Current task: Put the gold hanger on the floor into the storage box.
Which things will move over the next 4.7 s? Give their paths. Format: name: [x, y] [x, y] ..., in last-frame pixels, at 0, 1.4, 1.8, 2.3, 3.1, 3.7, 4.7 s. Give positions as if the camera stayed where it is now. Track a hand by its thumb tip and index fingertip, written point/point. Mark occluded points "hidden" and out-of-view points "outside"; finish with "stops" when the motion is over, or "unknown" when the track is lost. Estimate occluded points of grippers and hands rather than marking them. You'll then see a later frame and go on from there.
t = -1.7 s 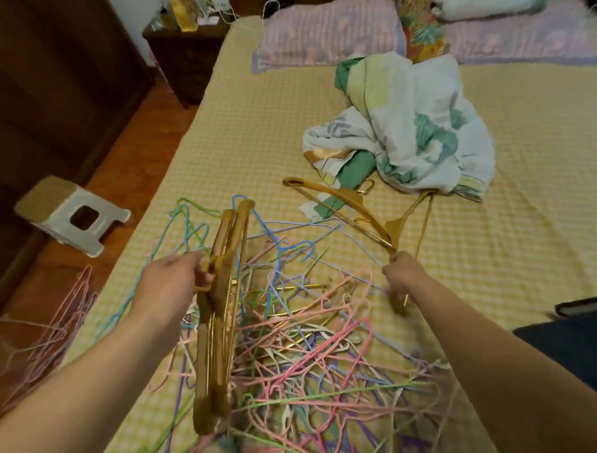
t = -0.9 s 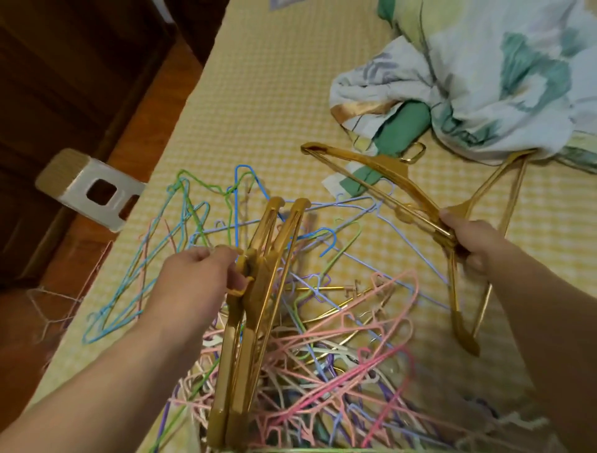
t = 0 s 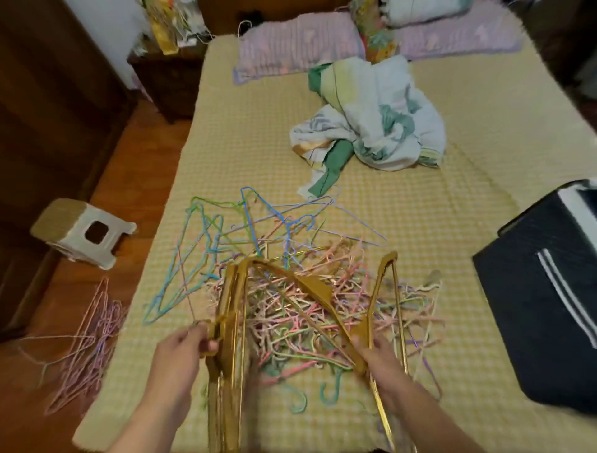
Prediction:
bunch of gold hangers: [229, 350] [106, 408] [104, 445] [126, 446] [147, 433] outside outside
gold hanger: [312, 297] outside outside outside outside [278, 314] hidden
gold hanger: [378, 341] [377, 355] [210, 408] [218, 410] [202, 410] outside outside
left hand: [206, 325]/[217, 334] [111, 339]/[122, 358] [103, 361]/[131, 380] [153, 407]/[164, 373] [180, 391]/[166, 416] [145, 444]/[145, 414] [376, 402]/[408, 359]
right hand: [349, 345]/[355, 340] [322, 369]/[302, 346] [216, 387]/[217, 375] [227, 390]/[227, 376] [259, 360]/[253, 341] [327, 338]/[336, 334] [403, 394]/[377, 408]

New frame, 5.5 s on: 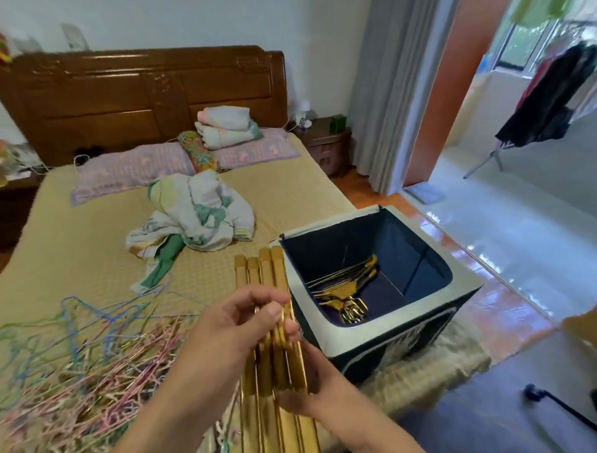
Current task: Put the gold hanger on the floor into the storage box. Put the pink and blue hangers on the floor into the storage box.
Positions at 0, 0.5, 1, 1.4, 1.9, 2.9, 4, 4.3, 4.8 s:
bunch of gold hangers: [254, 360] [281, 279] [299, 272] [331, 275] [368, 248] [376, 316] hidden hidden hidden
gold hanger: [294, 360] [318, 257] [386, 251] [353, 269] [391, 226] [391, 226] hidden hidden hidden
gold hanger: [280, 360] [307, 273] [378, 259] [347, 272] [386, 224] [386, 224] hidden hidden hidden
left hand: [275, 309]/[289, 302] [287, 200]/[298, 184] [277, 223]/[288, 216] [297, 259]/[312, 246] [339, 217]/[347, 205] [302, 341]/[293, 331] outside unknown
right hand: [267, 399]/[285, 340] [291, 274]/[285, 253] [407, 267]/[391, 264] [364, 280]/[345, 275] [361, 263]/[338, 225] [391, 307]/[386, 307] outside outside outside

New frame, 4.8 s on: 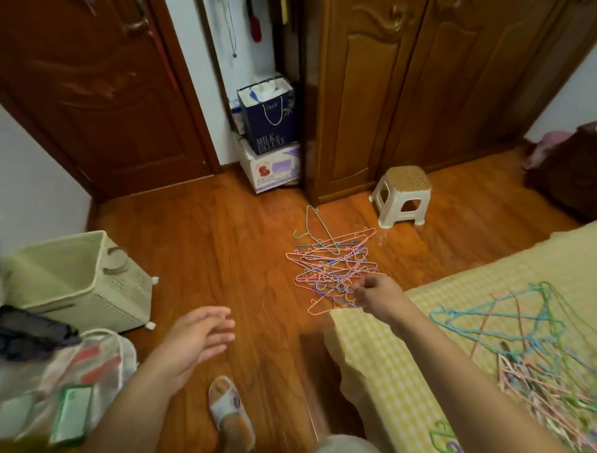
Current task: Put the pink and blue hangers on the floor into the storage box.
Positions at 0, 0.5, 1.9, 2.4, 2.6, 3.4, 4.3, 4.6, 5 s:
pale turquoise hanger: [318, 233] [318, 233] [314, 226] [318, 216] [319, 206] [302, 211] [305, 212] [302, 213] [296, 216]
light blue hanger: [334, 276] [334, 276] [334, 276] [334, 276] [334, 276] [336, 271] [339, 256] [313, 233] [301, 230]
left hand: [219, 314]/[230, 311] [232, 166]/[240, 168] unknown
right hand: [353, 285]/[352, 293] [317, 201]/[313, 205] [323, 248]/[327, 247] [320, 243]/[319, 243] [312, 233]/[310, 234] [331, 271]/[330, 267] [352, 218]/[348, 223] [333, 204]/[330, 210] [323, 204]/[318, 205]

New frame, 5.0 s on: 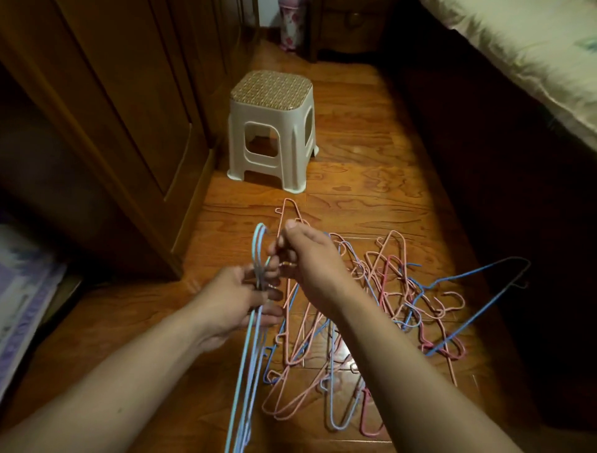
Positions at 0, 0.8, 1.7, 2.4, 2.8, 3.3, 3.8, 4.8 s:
pale turquoise hanger: [246, 341] [226, 332] [265, 322] [243, 327] [236, 334] [260, 333] [266, 327] [224, 312]
light blue hanger: [257, 341] [237, 332] [271, 320] [248, 326] [239, 334] [261, 334] [270, 327] [235, 311]
light blue hanger: [350, 346] [362, 329] [280, 323] [258, 326] [248, 334] [271, 333] [275, 328] [232, 312]
bright blue hanger: [457, 301] [457, 301] [457, 301] [457, 301] [457, 301] [451, 289] [374, 193] [258, 300]
left hand: [268, 300]/[277, 281] [251, 289]/[256, 280] [267, 279]/[279, 247] [251, 285]/[258, 270] [249, 290]/[252, 278] [273, 287]/[277, 275] [282, 279]/[287, 266] [227, 252]/[235, 221]
right hand: [286, 227]/[281, 246] [384, 319]/[389, 324] [270, 277]/[267, 254] [277, 278]/[266, 277] [374, 346]/[378, 341] [426, 329]/[423, 319] [391, 219]/[390, 203] [266, 320]/[251, 302]

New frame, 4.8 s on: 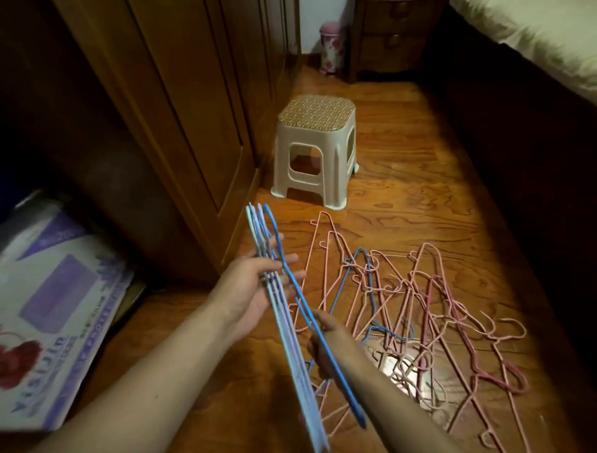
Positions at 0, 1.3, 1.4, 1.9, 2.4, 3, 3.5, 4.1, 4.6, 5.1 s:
pale turquoise hanger: [278, 322] [264, 341] [270, 339] [277, 343] [291, 324] [269, 321] [238, 348] [205, 389] [246, 355] [288, 330]
light blue hanger: [284, 322] [269, 341] [275, 339] [282, 344] [296, 324] [275, 321] [243, 348] [215, 386] [255, 354] [292, 330]
light blue hanger: [289, 322] [273, 341] [279, 339] [285, 344] [299, 324] [279, 320] [247, 347] [221, 384] [259, 354] [295, 330]
bright blue hanger: [306, 313] [291, 335] [296, 335] [297, 343] [297, 321] [273, 318] [245, 345] [226, 372] [269, 350] [302, 323]
pink hanger: [340, 290] [357, 302] [371, 296] [419, 282] [294, 263] [276, 300] [258, 340] [235, 370] [273, 346] [304, 322]
pink hanger: [322, 262] [322, 262] [322, 262] [322, 262] [322, 262] [322, 262] [322, 262] [325, 265] [333, 267] [320, 278]
left hand: [282, 266]/[290, 236] [281, 297]/[284, 285] [289, 296]/[291, 285] [297, 294]/[301, 284] [288, 271]/[289, 249] [262, 266]/[265, 244] [258, 307]/[266, 292] [228, 329]/[232, 321] [265, 299]/[268, 289] [295, 275]/[290, 255]
right hand: [313, 333]/[298, 315] [366, 330]/[363, 336] [385, 328]/[378, 335] [439, 329]/[428, 337] [314, 315]/[304, 319] [299, 348]/[283, 332] [328, 335]/[321, 328] [327, 320]/[327, 325] [347, 307]/[341, 295] [353, 340]/[348, 335]

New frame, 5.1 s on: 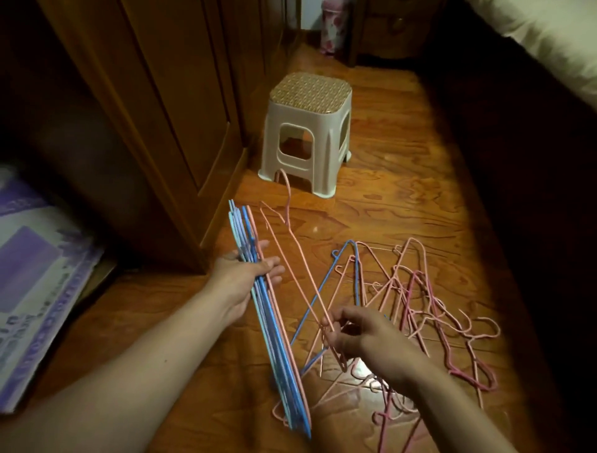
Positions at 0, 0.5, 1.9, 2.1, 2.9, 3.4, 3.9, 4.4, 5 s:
pale turquoise hanger: [262, 322] [248, 321] [213, 347] [227, 344] [245, 356] [259, 349] [259, 353] [238, 353] [208, 363]
light blue hanger: [267, 322] [254, 320] [221, 347] [234, 344] [252, 356] [268, 349] [267, 353] [248, 353] [217, 361]
light blue hanger: [271, 322] [259, 318] [225, 347] [238, 344] [256, 356] [272, 349] [272, 353] [253, 353] [222, 360]
bright blue hanger: [274, 320] [265, 317] [230, 347] [243, 344] [260, 355] [278, 349] [277, 353] [258, 353] [228, 358]
pink hanger: [279, 316] [271, 313] [236, 344] [249, 339] [267, 350] [285, 344] [285, 350] [265, 350] [235, 355]
pink hanger: [298, 271] [279, 309] [237, 345] [250, 341] [268, 353] [286, 346] [288, 353] [270, 353] [240, 357]
pink hanger: [350, 364] [350, 364] [356, 354] [348, 316] [291, 323] [293, 331] [293, 351] [276, 354] [245, 358]
left hand: [274, 264]/[270, 243] [264, 260]/[264, 241] [243, 293]/[251, 278] [249, 294]/[260, 269] [273, 315]/[289, 294] [287, 296]/[300, 278] [284, 293]/[297, 288] [276, 289]/[286, 283] [239, 307]/[256, 284]
right hand: [330, 335]/[325, 330] [300, 373]/[287, 357] [375, 311]/[364, 311] [344, 273]/[331, 281] [299, 271]/[290, 268] [293, 277]/[286, 269] [276, 293]/[265, 279] [343, 366]/[341, 373] [333, 340]/[328, 344]

